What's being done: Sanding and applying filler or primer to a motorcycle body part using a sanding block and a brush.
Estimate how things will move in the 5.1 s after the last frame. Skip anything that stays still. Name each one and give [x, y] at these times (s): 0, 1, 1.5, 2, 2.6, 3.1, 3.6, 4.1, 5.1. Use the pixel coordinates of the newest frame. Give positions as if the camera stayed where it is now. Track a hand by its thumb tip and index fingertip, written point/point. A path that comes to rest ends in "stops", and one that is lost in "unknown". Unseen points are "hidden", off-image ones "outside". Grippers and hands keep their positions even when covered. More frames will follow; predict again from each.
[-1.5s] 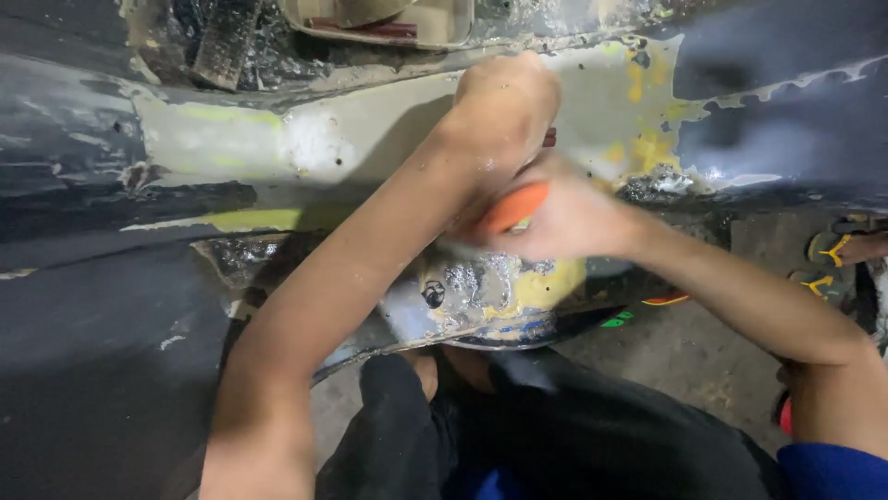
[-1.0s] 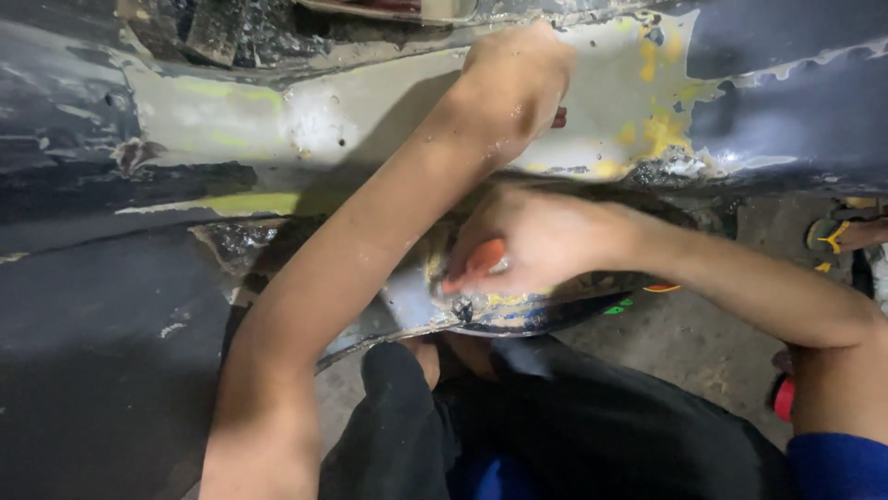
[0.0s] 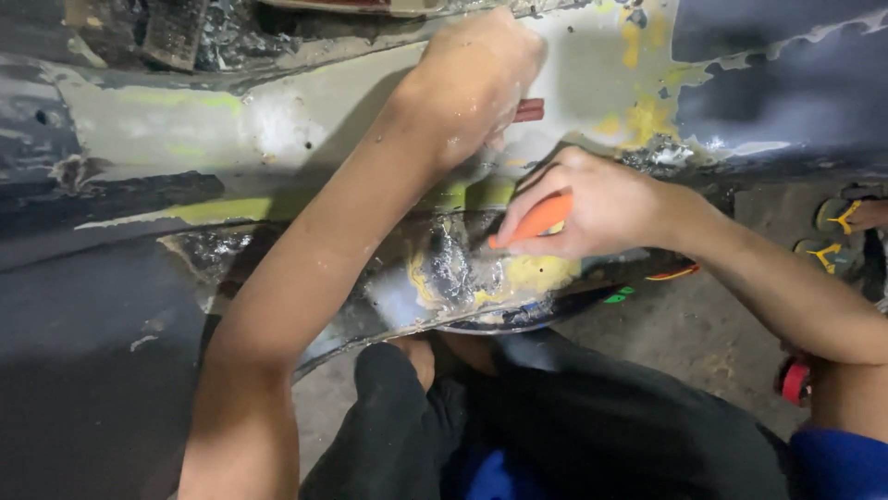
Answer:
orange-handled paintbrush: [522, 229] [508, 234] [529, 245] [529, 229] [560, 221] [631, 208] [584, 212] [592, 223] [630, 240]
left hand: [519, 106]/[490, 122] [518, 104]/[497, 120] [519, 104]/[501, 123] [522, 97]/[501, 118] [503, 108]/[495, 126] [486, 110]/[487, 116] [483, 132]/[488, 107] [489, 117]/[487, 125] [497, 118]/[490, 129]
right hand: [517, 252]/[505, 241] [495, 256]/[485, 247] [522, 275]/[505, 268] [518, 266]/[501, 251] [562, 249]/[532, 236] [639, 224]/[635, 219] [567, 227]/[564, 213] [572, 251]/[559, 239] [626, 257]/[615, 243]

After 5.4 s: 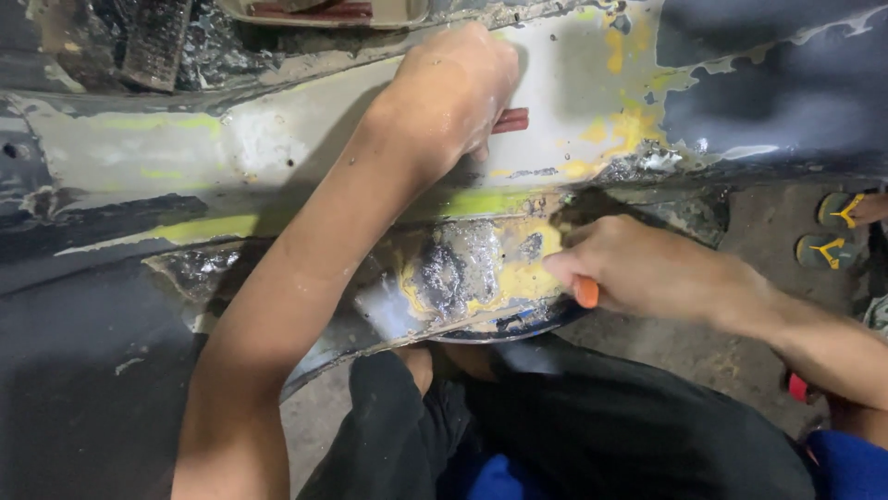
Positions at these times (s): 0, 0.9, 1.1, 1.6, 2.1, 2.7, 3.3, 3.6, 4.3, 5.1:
orange-handled paintbrush: [583, 285] [553, 300] [572, 295] [564, 266] [578, 281] [563, 314] [581, 284] [569, 267] [694, 155] outside
dark red sanding block: [511, 121] [510, 122] [511, 122] [511, 121] [512, 119] [510, 124] [511, 123] [510, 120] [502, 121] [412, 105]
left hand: [469, 130]/[469, 135] [478, 129]/[477, 140] [490, 127]/[475, 143] [477, 126]/[477, 142] [490, 121]/[471, 144] [477, 126]/[476, 139] [471, 143]/[475, 132] [472, 124]/[471, 137] [486, 116]/[466, 144] [485, 100]/[485, 91]
right hand: [590, 296]/[596, 293] [554, 315]/[561, 304] [572, 309]/[565, 297] [546, 287]/[552, 269] [566, 301]/[584, 281] [550, 332]/[566, 320] [577, 295]/[588, 287] [525, 281]/[565, 271] [750, 144]/[730, 164] outside

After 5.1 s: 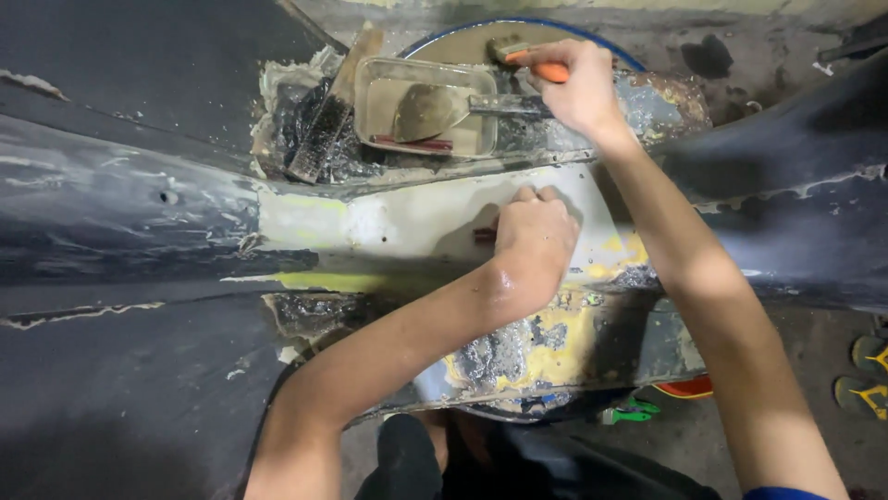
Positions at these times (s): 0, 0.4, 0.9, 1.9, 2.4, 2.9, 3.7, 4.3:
orange-handled paintbrush: [537, 65] [566, 62] [750, 295] [602, 340] [597, 339] [603, 350] [609, 352] [727, 257]
dark red sanding block: [486, 235] [487, 241] [558, 215] [558, 247] [557, 246] [555, 246] [555, 244] [567, 253]
left hand: [541, 237]/[541, 231] [543, 242]/[545, 235] [543, 209]/[545, 219] [546, 249]/[529, 266] [548, 244]/[532, 265] [551, 239]/[534, 268] [550, 241]/[534, 261] [558, 243]/[555, 254]
right hand: [532, 79]/[524, 56] [568, 80]/[568, 53] [758, 329]/[754, 315] [613, 359]/[600, 339] [610, 361]/[593, 342] [593, 360]/[602, 362] [585, 346]/[610, 359] [728, 233]/[790, 209]

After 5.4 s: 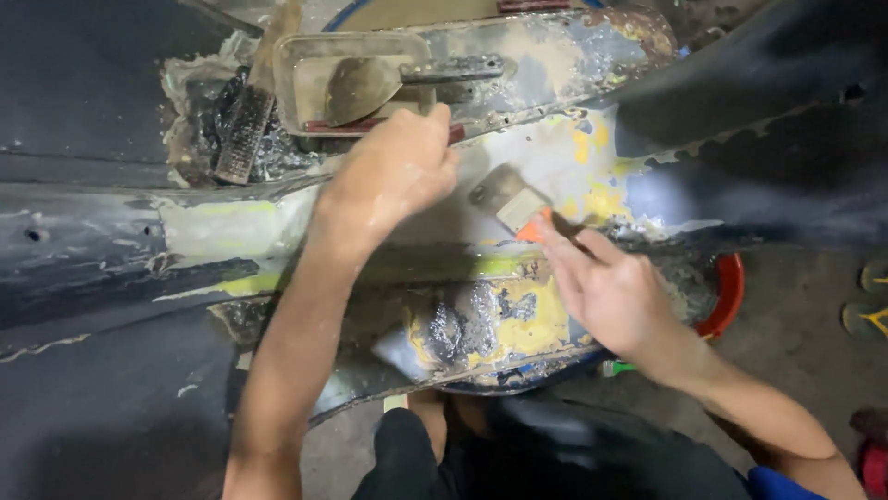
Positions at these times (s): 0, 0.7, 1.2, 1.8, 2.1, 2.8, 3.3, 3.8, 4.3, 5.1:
orange-handled paintbrush: [538, 226] [592, 166] [639, 195] [599, 214] [572, 242] [641, 249] [626, 171] [607, 212] [613, 200] [496, 146]
dark red sanding block: [454, 133] [464, 138] [476, 163] [474, 175] [467, 172] [477, 174] [470, 161] [556, 181] [673, 180] [534, 222]
left hand: [444, 154]/[429, 141] [436, 157]/[445, 157] [447, 183]/[467, 191] [436, 197]/[459, 194] [430, 192]/[451, 189] [448, 193]/[458, 192] [450, 188]/[452, 179] [550, 212]/[563, 194] [594, 236]/[632, 207] [494, 152]/[514, 123]
right hand: [557, 258]/[544, 218] [608, 191]/[595, 173] [654, 228]/[648, 187] [621, 253]/[608, 205] [602, 286]/[587, 245] [655, 300]/[665, 235] [641, 193]/[651, 144] [561, 224]/[557, 180] [683, 197]/[685, 175] [534, 230]/[534, 223]

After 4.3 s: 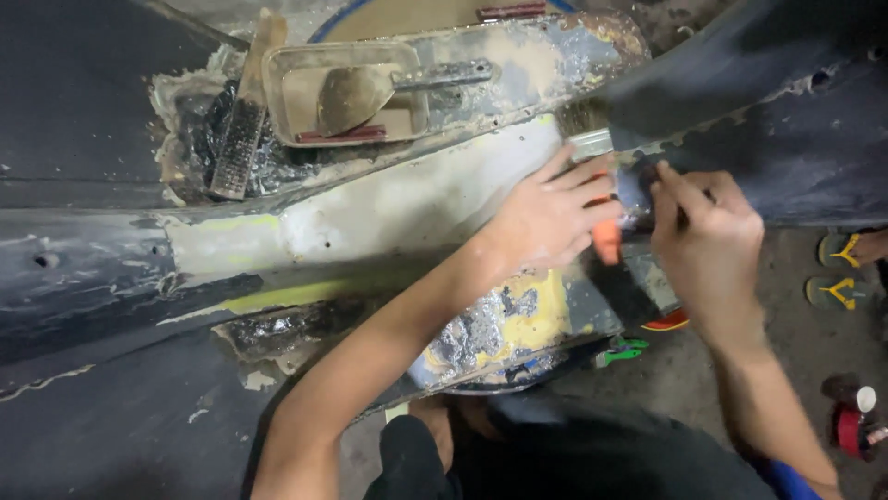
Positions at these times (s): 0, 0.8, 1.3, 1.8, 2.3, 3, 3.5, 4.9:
orange-handled paintbrush: [601, 194] [484, 148] [491, 148] [466, 134] [339, 118] [320, 119] stops
dark red sanding block: [655, 172] [527, 219] [537, 224] [546, 204] [514, 190] hidden hidden [490, 240]
left hand: [584, 229]/[618, 200] [484, 154]/[502, 125] [497, 165]/[508, 139] [455, 157]/[472, 124] [334, 133]/[351, 105] [452, 154]/[459, 138] [437, 147]/[460, 145] [437, 106]/[456, 142]
right hand: [665, 188]/[666, 167] [528, 227]/[528, 219] [538, 234]/[537, 225] [547, 214]/[544, 216] [524, 198]/[514, 189] [456, 227]/[455, 235] [431, 186]/[420, 184] [498, 246]/[490, 245]

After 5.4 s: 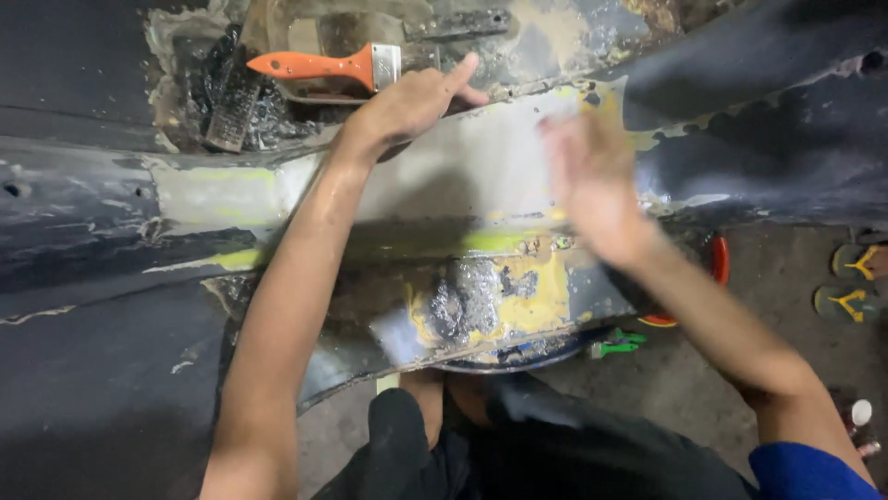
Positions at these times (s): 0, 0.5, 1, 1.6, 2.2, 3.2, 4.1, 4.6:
dark red sanding block: [544, 126] hidden hidden [546, 168] [517, 192] hidden hidden [581, 181]
left hand: [472, 63]/[482, 103] [467, 59]/[481, 104] [468, 57]/[483, 102] [471, 58]/[483, 102] [471, 61]/[479, 99] [480, 63]/[472, 119] [652, 255]/[657, 235] [537, 105]/[529, 80]
right hand: [550, 150]/[565, 162] [505, 148]/[492, 144] [478, 190]/[462, 176] [555, 195]/[546, 161] [529, 195]/[515, 186] [442, 145]/[426, 150] [284, 204]/[270, 194] [597, 192]/[597, 196]

